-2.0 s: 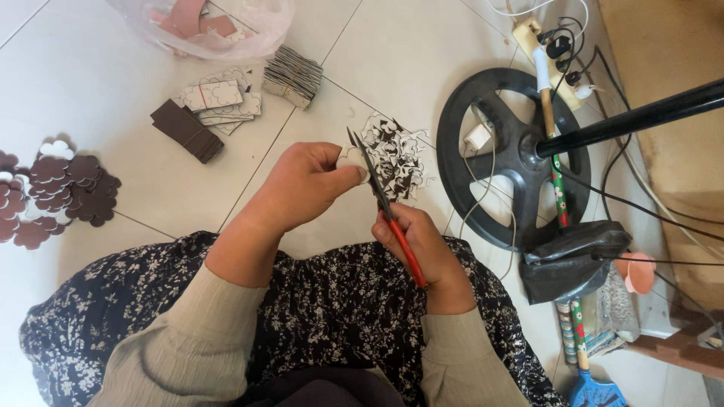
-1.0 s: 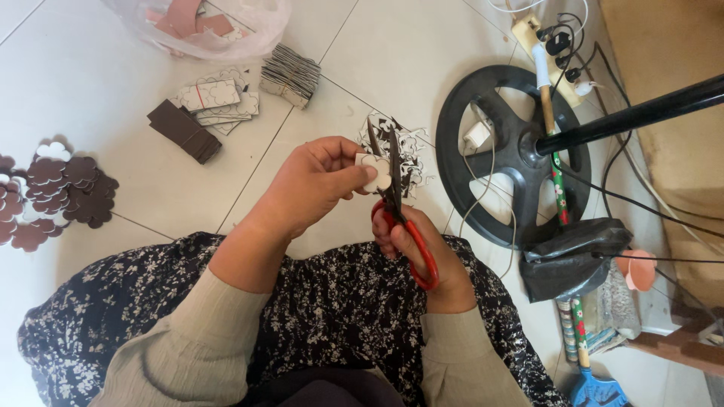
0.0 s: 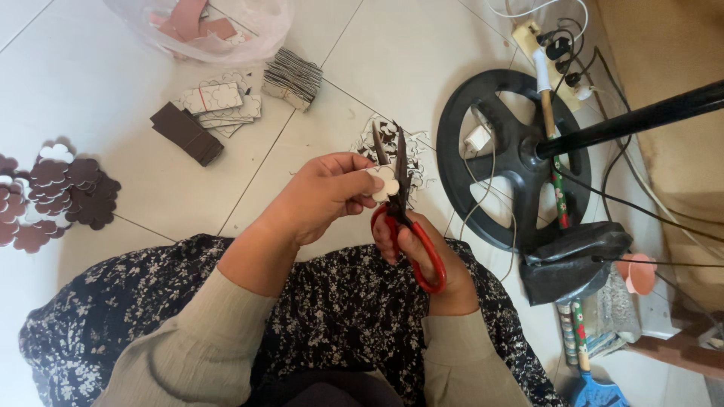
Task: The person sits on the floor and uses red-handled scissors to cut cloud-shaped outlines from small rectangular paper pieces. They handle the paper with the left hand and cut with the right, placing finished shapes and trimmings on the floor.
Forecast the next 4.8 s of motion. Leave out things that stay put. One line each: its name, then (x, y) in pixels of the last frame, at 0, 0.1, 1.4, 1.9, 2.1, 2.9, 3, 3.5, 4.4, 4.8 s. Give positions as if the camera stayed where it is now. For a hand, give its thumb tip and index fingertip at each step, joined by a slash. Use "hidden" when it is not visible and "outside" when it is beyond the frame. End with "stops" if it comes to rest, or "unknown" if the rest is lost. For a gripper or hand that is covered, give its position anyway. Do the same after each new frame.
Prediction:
red-handled scissors: (399, 211) (399, 212) (372, 216) (411, 216) (416, 200) (436, 225) (440, 230) (441, 227) (445, 226) (442, 216)
white cloud-shaped paper cutout: (381, 182) (382, 183) (351, 187) (393, 179) (403, 157) (437, 193) (438, 197) (428, 186) (435, 183) (438, 186)
left hand: (375, 180)/(377, 175) (376, 181)/(377, 177) (344, 183)/(345, 179) (397, 192)/(396, 172) (408, 171)/(408, 156) (440, 212)/(437, 207) (445, 214)/(443, 204) (431, 196)/(434, 195) (439, 190)/(432, 199) (441, 191)/(428, 203)
right hand: (405, 229)/(388, 242) (405, 230)/(386, 242) (361, 232)/(360, 240) (399, 230)/(389, 234) (401, 209)/(389, 213) (426, 242)/(402, 232) (430, 245)/(408, 241) (429, 242)/(412, 237) (438, 244)/(413, 232) (431, 232)/(410, 219)

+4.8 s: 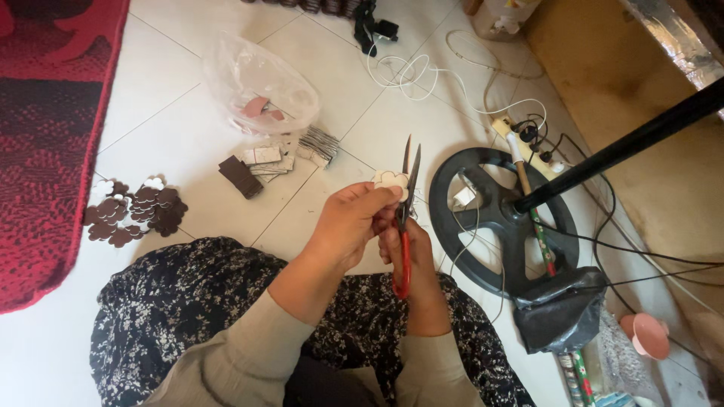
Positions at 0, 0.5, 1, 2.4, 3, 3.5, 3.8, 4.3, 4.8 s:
red-handled scissors: (403, 219) (402, 223) (399, 226) (393, 227) (395, 229) (391, 228) (395, 230) (395, 231) (389, 234)
white cloud-shaped paper cutout: (390, 185) (386, 185) (380, 186) (376, 175) (375, 182) (372, 180) (379, 177) (378, 181) (369, 186)
left hand: (392, 189)/(384, 200) (388, 188)/(382, 197) (381, 189)/(376, 199) (380, 185)/(380, 189) (379, 193)/(376, 197) (375, 189)/(374, 192) (382, 191)/(379, 198) (379, 193)/(374, 203) (371, 198)/(369, 203)
right hand: (391, 227)/(380, 226) (388, 227)/(383, 237) (388, 231)/(384, 244) (378, 232)/(377, 241) (383, 234)/(377, 242) (380, 235)/(377, 244) (383, 234)/(377, 241) (385, 236)/(377, 244) (380, 244)/(378, 254)

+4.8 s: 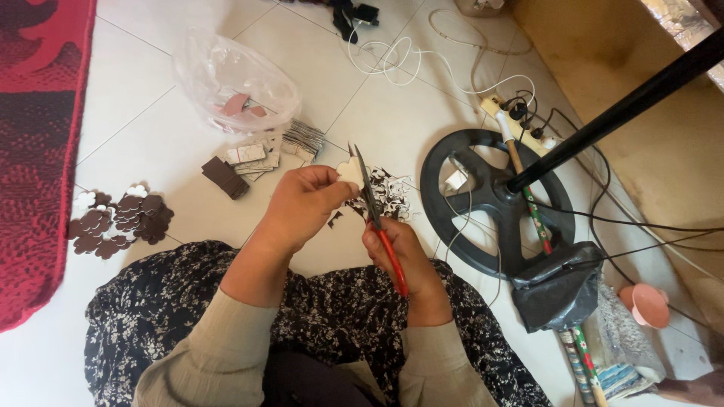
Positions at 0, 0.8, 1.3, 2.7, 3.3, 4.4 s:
white cloud-shaped paper cutout: (351, 173) (351, 180) (352, 180) (373, 194) (368, 192) (356, 188)
left hand: (353, 186)/(352, 191) (353, 191)/(351, 198) (353, 178)/(348, 175) (372, 196)/(370, 193) (367, 188)/(368, 189) (361, 190)/(363, 191)

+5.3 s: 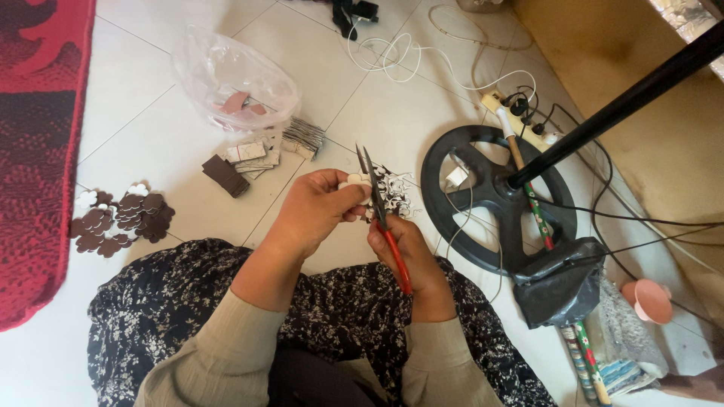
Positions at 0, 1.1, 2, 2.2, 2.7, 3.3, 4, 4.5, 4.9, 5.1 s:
white cloud-shaped paper cutout: (356, 188) (347, 188) (361, 176) (358, 176) (356, 178) (353, 185) (358, 183) (378, 191) stops
left hand: (365, 187)/(362, 190) (355, 191)/(350, 195) (364, 183)/(366, 188) (360, 184)/(359, 192) (358, 187)/(357, 193) (354, 193)/(354, 198) (358, 181)/(356, 176) (376, 192)/(372, 187) stops
right hand: (370, 233)/(374, 243) (360, 239)/(370, 247) (374, 224)/(371, 233) (370, 227)/(369, 235) (371, 230)/(373, 242) (367, 236)/(369, 245) (373, 233)/(377, 245) (382, 228)/(374, 238) (380, 223)/(374, 228) (380, 223)/(374, 227)

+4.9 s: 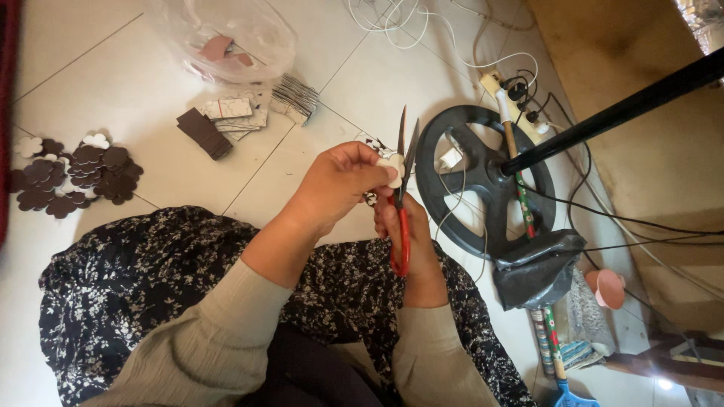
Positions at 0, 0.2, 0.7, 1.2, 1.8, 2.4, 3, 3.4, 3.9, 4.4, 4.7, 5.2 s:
red-handled scissors: (399, 197) (398, 196) (392, 197) (391, 200) (401, 188) (391, 187) (436, 184) (438, 186) (445, 185) (439, 184) (438, 181) (427, 179)
white cloud-shaped paper cutout: (390, 170) (389, 168) (377, 168) (370, 163) (315, 140) hidden hidden hidden hidden hidden hidden hidden
left hand: (389, 171)/(380, 168) (388, 171)/(379, 169) (375, 169)/(375, 162) (370, 162)/(368, 160) (315, 135)/(320, 127) (129, 168)/(95, 151) (323, 226)/(321, 166) (375, 217)/(366, 160) (426, 189)/(421, 126) (413, 169)/(400, 138) (374, 136)/(354, 102) (251, 124)/(236, 69)
right hand: (388, 203)/(377, 207) (387, 203)/(377, 206) (377, 206)/(375, 212) (378, 208)/(380, 223) (401, 187)/(388, 209) (383, 186)/(380, 208) (433, 181)/(414, 205) (432, 181)/(416, 202) (440, 182)/(421, 198) (434, 180)/(417, 199) (432, 180)/(417, 198) (419, 177)/(408, 200)

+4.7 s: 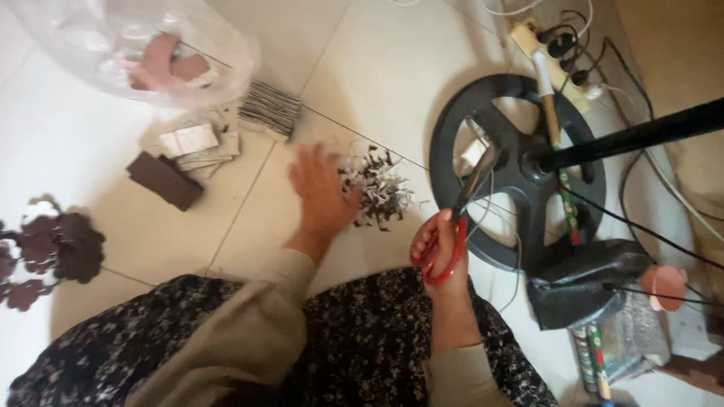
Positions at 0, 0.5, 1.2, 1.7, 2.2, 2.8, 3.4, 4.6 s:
red-handled scissors: (458, 213) (445, 211) (437, 209) (434, 210) (426, 214) (419, 214) (414, 218) (412, 225)
rubber-banded stack of white paper pieces: (189, 139) (189, 139) (208, 177) (205, 182) (205, 182) (208, 186) (211, 186) (185, 205)
brown-backed rectangular paper piece: hidden hidden hidden hidden hidden hidden (205, 175) (293, 185)
left hand: (372, 169)/(340, 127) (214, 163)/(178, 97) (225, 157)/(202, 126) (196, 106)/(187, 108) (177, 113)/(160, 100) (209, 163)/(202, 162) (200, 161)/(200, 161) (291, 168)/(289, 142)
right hand: (450, 213)/(432, 233) (434, 210)/(421, 236) (424, 210)/(417, 231) (421, 211)/(415, 234) (409, 212)/(409, 231) (404, 214)/(402, 234) (397, 217)/(399, 235) (379, 235)/(383, 242)

